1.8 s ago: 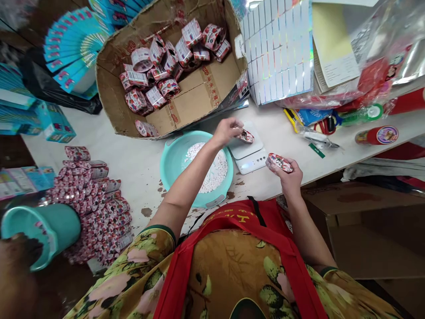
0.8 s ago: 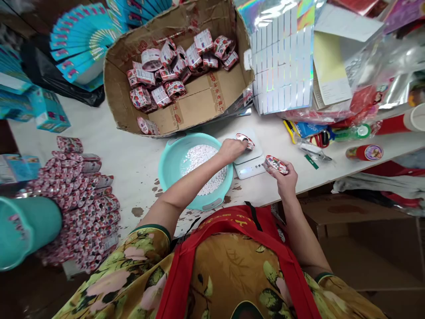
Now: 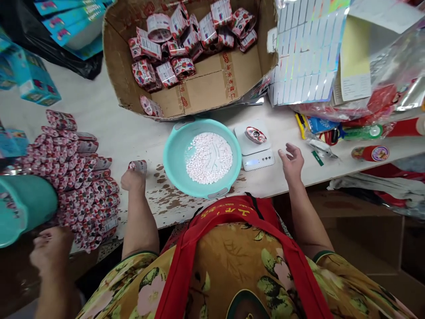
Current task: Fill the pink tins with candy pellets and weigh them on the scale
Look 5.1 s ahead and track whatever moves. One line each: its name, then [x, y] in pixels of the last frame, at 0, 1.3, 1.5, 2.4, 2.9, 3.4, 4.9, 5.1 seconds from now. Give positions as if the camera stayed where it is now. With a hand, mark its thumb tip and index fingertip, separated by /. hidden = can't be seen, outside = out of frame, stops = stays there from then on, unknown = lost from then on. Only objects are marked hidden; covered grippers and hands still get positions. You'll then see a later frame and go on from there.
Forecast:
pink candy tin: [255, 136] [256, 135] [256, 135] [133, 167] hidden hidden [133, 170] [133, 170]
pink candy tin: [151, 106] [151, 106] [151, 106] [151, 106] hidden hidden [227, 151] [231, 152]
left hand: [145, 161]/[141, 164] [248, 127]/[253, 126] [248, 132]/[251, 130] [146, 160]/[146, 163] [168, 105]/[151, 97] unknown
right hand: [279, 150]/[287, 144] [288, 160]/[290, 157] [289, 161]/[291, 158] [267, 145]/[272, 141] [265, 141]/[270, 137] [233, 147]/[239, 134] [228, 151]/[236, 144] [233, 150]/[240, 143]

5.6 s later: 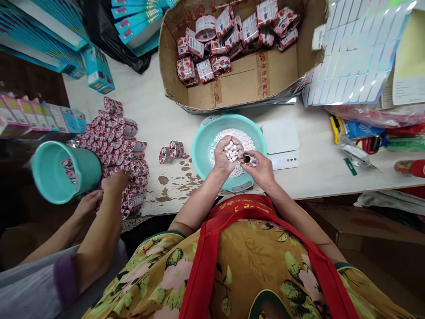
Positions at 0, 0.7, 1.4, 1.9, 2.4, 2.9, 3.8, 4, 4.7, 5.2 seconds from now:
pink candy tin: [250, 159] [242, 156] [243, 154] [274, 148] [258, 153] [242, 157] [276, 145] [295, 133] [291, 134] [291, 134]
pink candy tin: [220, 65] [220, 65] [220, 65] [220, 65] [220, 65] [220, 65] [220, 65] [220, 65] [259, 98] [308, 141]
left hand: [229, 132]/[234, 144] [233, 128]/[232, 141] [232, 126]/[238, 135] [233, 131]/[236, 134] unknown
right hand: [243, 164]/[244, 153] [237, 160]/[239, 151] [236, 158]/[240, 153] [260, 152]/[269, 142] [250, 154]/[257, 146] [239, 161]/[240, 152] [266, 147]/[274, 139] [288, 134]/[297, 130] [307, 131]/[319, 118] [297, 147]/[306, 137]

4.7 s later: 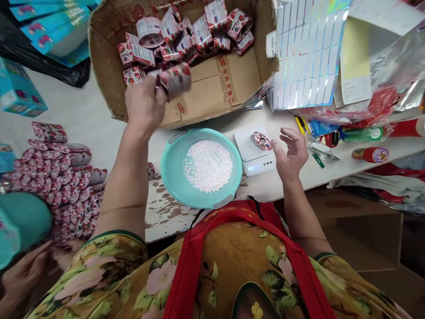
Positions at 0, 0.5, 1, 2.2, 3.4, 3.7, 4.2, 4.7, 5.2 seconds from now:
pink candy tin: [261, 141] [261, 141] [261, 141] [239, 181] [214, 165] [140, 151] [145, 154] [150, 156] [150, 156]
pink candy tin: [223, 109] [276, 153] [289, 175] [293, 170] stops
pink candy tin: [160, 79] [160, 79] [160, 79] [160, 79] [160, 79] [160, 79] [160, 79] [164, 79] [231, 169]
right hand: [272, 143]/[281, 128] [266, 161]/[274, 147] [286, 177]/[290, 170] [231, 191]/[238, 179] [212, 175]/[218, 156] [222, 152]/[224, 142] [229, 145]/[231, 137] [236, 146]/[238, 141] [228, 171]/[233, 158]

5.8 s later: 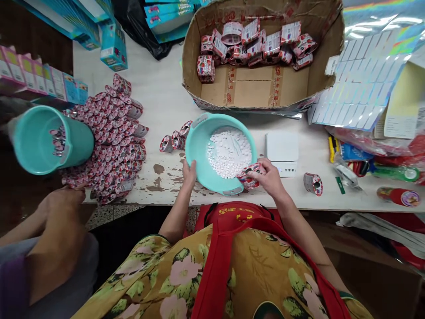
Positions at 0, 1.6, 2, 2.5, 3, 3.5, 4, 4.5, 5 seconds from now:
pink candy tin: [252, 175] [260, 173] [256, 167] [265, 158] [247, 163] [242, 156] [241, 153] [243, 154] [270, 149]
teal basin of candy pellets: [221, 153] [231, 152] stops
left hand: [196, 159]/[195, 157] [224, 159]/[219, 152] unknown
right hand: [252, 171]/[259, 168] [256, 167]/[262, 167] [255, 158]/[262, 160] [272, 149]/[274, 149] [237, 168]/[241, 157] [237, 162]/[239, 153] [235, 158]/[239, 151] [234, 157]/[240, 149] [261, 150]/[271, 144]

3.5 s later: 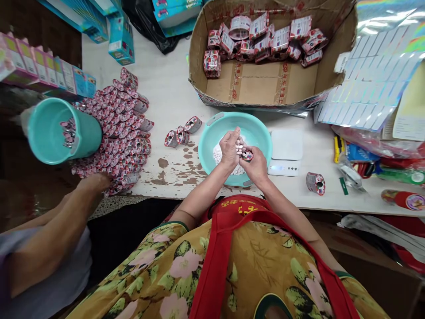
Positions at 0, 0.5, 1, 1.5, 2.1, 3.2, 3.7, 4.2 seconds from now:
pink candy tin: [246, 153] [244, 150] [246, 151] [274, 147] [263, 148] [292, 145] stops
left hand: [238, 124]/[236, 138] [238, 122]/[237, 135] [240, 120]/[242, 128] [248, 151]/[250, 151] [233, 166]/[228, 157] [243, 140]/[242, 149] [252, 148]/[246, 151] [240, 139]/[238, 149]
right hand: [240, 158]/[243, 150] [238, 155]/[242, 147] [238, 154]/[244, 146] [265, 148]/[275, 141] [256, 149]/[265, 144] [286, 146]/[297, 141] [317, 151]/[318, 149] [285, 146]/[295, 141]

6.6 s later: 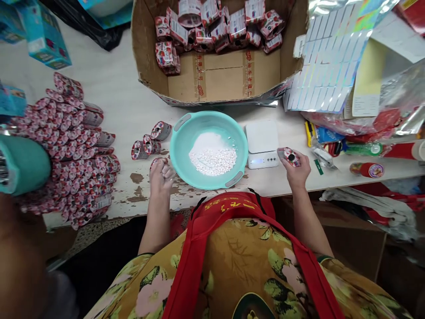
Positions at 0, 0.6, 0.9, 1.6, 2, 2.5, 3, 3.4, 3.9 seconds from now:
pink candy tin: [289, 157] [241, 138] [235, 139] [224, 143] [237, 137] [221, 160] [218, 155] [220, 154] [221, 153]
right hand: [282, 158]/[293, 153] [244, 137]/[247, 134] [237, 137]/[241, 134] [228, 140]/[234, 136] [238, 135]/[244, 132] [219, 163]/[216, 156] [217, 160]/[216, 153] [216, 160]/[216, 152] [217, 158]/[219, 152]

